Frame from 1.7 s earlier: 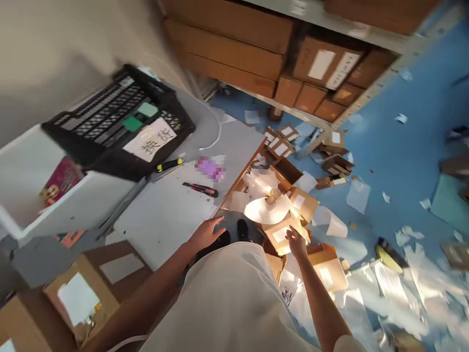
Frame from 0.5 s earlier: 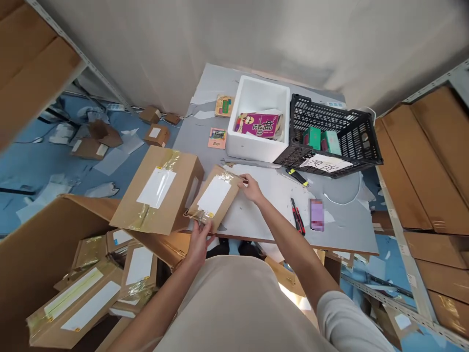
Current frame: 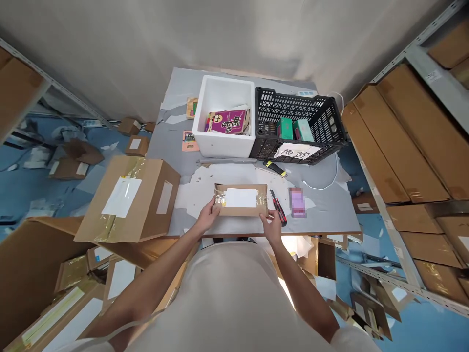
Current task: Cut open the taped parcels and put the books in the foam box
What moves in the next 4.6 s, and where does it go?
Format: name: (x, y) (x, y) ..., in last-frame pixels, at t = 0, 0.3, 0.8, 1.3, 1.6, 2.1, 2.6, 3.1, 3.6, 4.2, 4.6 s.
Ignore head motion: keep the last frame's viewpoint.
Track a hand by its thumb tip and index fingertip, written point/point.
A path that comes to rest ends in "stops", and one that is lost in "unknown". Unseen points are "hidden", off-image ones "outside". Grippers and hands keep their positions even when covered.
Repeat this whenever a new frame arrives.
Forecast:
left hand: (221, 207)/(217, 195) (223, 216)/(215, 201) (215, 204)/(215, 206) unknown
right hand: (262, 213)/(266, 212) (261, 219)/(266, 211) (262, 205)/(261, 202) (264, 213)/(262, 205) (258, 224)/(258, 211) (262, 200)/(262, 206) (269, 210)/(265, 205) (262, 211)/(260, 209) (264, 198)/(258, 202) (259, 219)/(257, 210) (263, 202)/(262, 208)

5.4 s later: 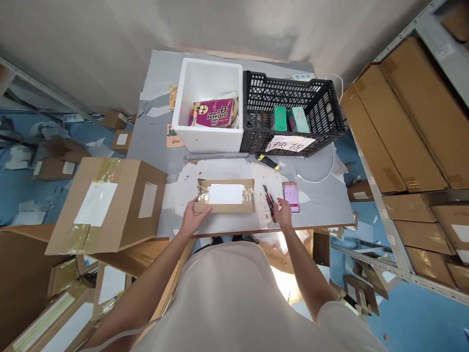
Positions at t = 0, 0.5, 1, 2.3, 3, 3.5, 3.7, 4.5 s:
red and black utility knife: (270, 202) (270, 202) (275, 195) (223, 196) (248, 197) (291, 204) (276, 200) (254, 197)
left hand: (209, 208)/(199, 197) (209, 208)/(197, 198) (211, 211)/(210, 201) (214, 214)/(218, 204) (214, 214)/(218, 204) (215, 212)/(219, 202) (218, 212)/(218, 197) (222, 213)/(214, 179)
right hand: (274, 203)/(275, 199) (279, 204)/(284, 198) (271, 203)/(273, 196) (238, 196)/(220, 192) (261, 198)/(242, 194) (301, 208)/(283, 198) (285, 210)/(280, 193) (263, 210)/(260, 192)

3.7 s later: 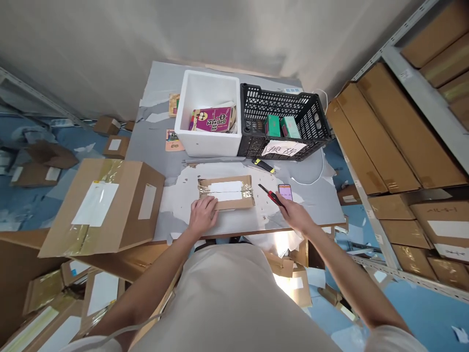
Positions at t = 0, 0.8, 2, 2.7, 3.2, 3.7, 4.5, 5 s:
red and black utility knife: (274, 198) (255, 195) hidden (252, 224) (262, 193) (259, 195) (249, 201) (263, 214)
left hand: (219, 211)/(218, 198) (222, 213)/(214, 180) (224, 203)/(205, 185) (212, 177)/(213, 167) (198, 193)/(197, 191) (217, 215)/(211, 182) (223, 213)/(215, 181) (223, 213)/(213, 179)
right hand: (282, 208)/(277, 192) (261, 208)/(258, 192) unknown

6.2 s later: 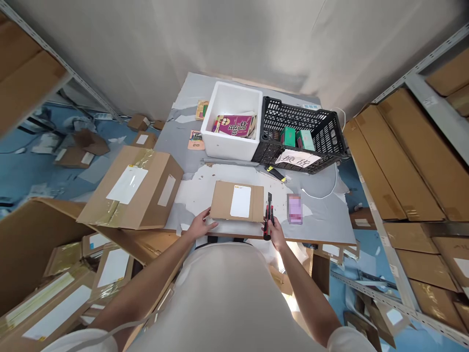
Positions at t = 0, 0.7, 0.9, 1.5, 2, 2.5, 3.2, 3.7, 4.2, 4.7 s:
small taped cardboard parcel: (237, 201) (240, 197) (240, 194) (240, 194) (241, 194) (245, 196) (245, 197) (248, 196) stops
red and black utility knife: (268, 216) (268, 193) (257, 190) (239, 192) (251, 196) (282, 203) (278, 208) (276, 209) stops
left hand: (217, 222)/(214, 208) (225, 205)/(219, 191) (228, 212)/(233, 206) (228, 208)/(233, 203) (228, 209)/(233, 205) (231, 209)/(235, 205) (236, 214)/(238, 203) (241, 211)/(239, 182) stops
right hand: (268, 220)/(267, 217) (269, 199)/(268, 195) (261, 197)/(257, 188) (243, 193)/(228, 188) (264, 198)/(248, 192) (293, 207)/(273, 200) (283, 219)/(281, 206) (280, 220)/(278, 205) (281, 219)/(277, 210) (280, 224)/(278, 213)

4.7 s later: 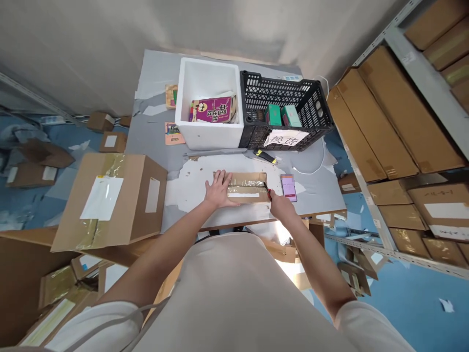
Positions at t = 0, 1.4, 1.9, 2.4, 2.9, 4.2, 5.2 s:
small taped cardboard parcel: (243, 188) (234, 184) (231, 185) (232, 184) (233, 183) (233, 183) (229, 185)
red and black utility knife: (269, 193) (255, 178) (257, 211) (264, 171) (262, 188) (269, 198) (266, 201)
left hand: (238, 204)/(231, 174) (219, 202)/(218, 195) (222, 165)/(224, 160) (210, 199)/(203, 193) (231, 203)/(219, 171) (232, 201)/(218, 170) (208, 208)/(223, 197)
right hand: (277, 208)/(273, 197) (252, 184)/(251, 183) (261, 209)/(253, 209) (265, 169)/(264, 170) (267, 200)/(265, 184) (275, 208)/(271, 191) (248, 184)/(245, 170)

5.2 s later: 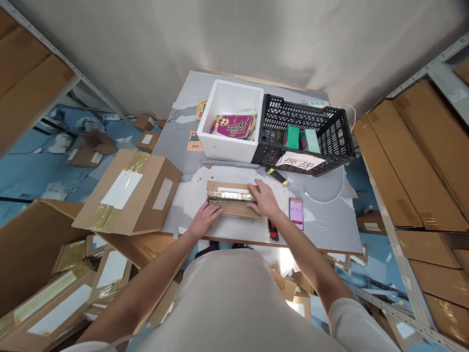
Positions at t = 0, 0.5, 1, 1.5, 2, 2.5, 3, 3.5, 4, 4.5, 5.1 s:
small taped cardboard parcel: (233, 199) (236, 198) (234, 194) (235, 201) (233, 200) (232, 196) (233, 174) (234, 179) stops
green and white product box: hidden (230, 197) (230, 197) (230, 197) (227, 199) (226, 194) (244, 209) (226, 222) (228, 224) (228, 224) (225, 221)
left hand: (209, 218)/(225, 210) (211, 218)/(225, 211) (207, 214)/(221, 179) (207, 214)/(222, 178) (212, 222)/(215, 179) (215, 218)/(216, 179) (216, 191)/(222, 161) (219, 236)/(217, 204) (224, 236)/(228, 211) (222, 239)/(229, 216) (224, 233)/(228, 209)
right hand: (252, 202)/(252, 187) (255, 177)/(257, 174) (241, 219)/(235, 201) (243, 238)/(240, 230) (228, 208)/(222, 199) (230, 205)/(226, 193) (249, 226)/(255, 211) (230, 234)/(231, 222) (239, 213)/(236, 210) (232, 233)/(232, 218) (226, 225)/(230, 221)

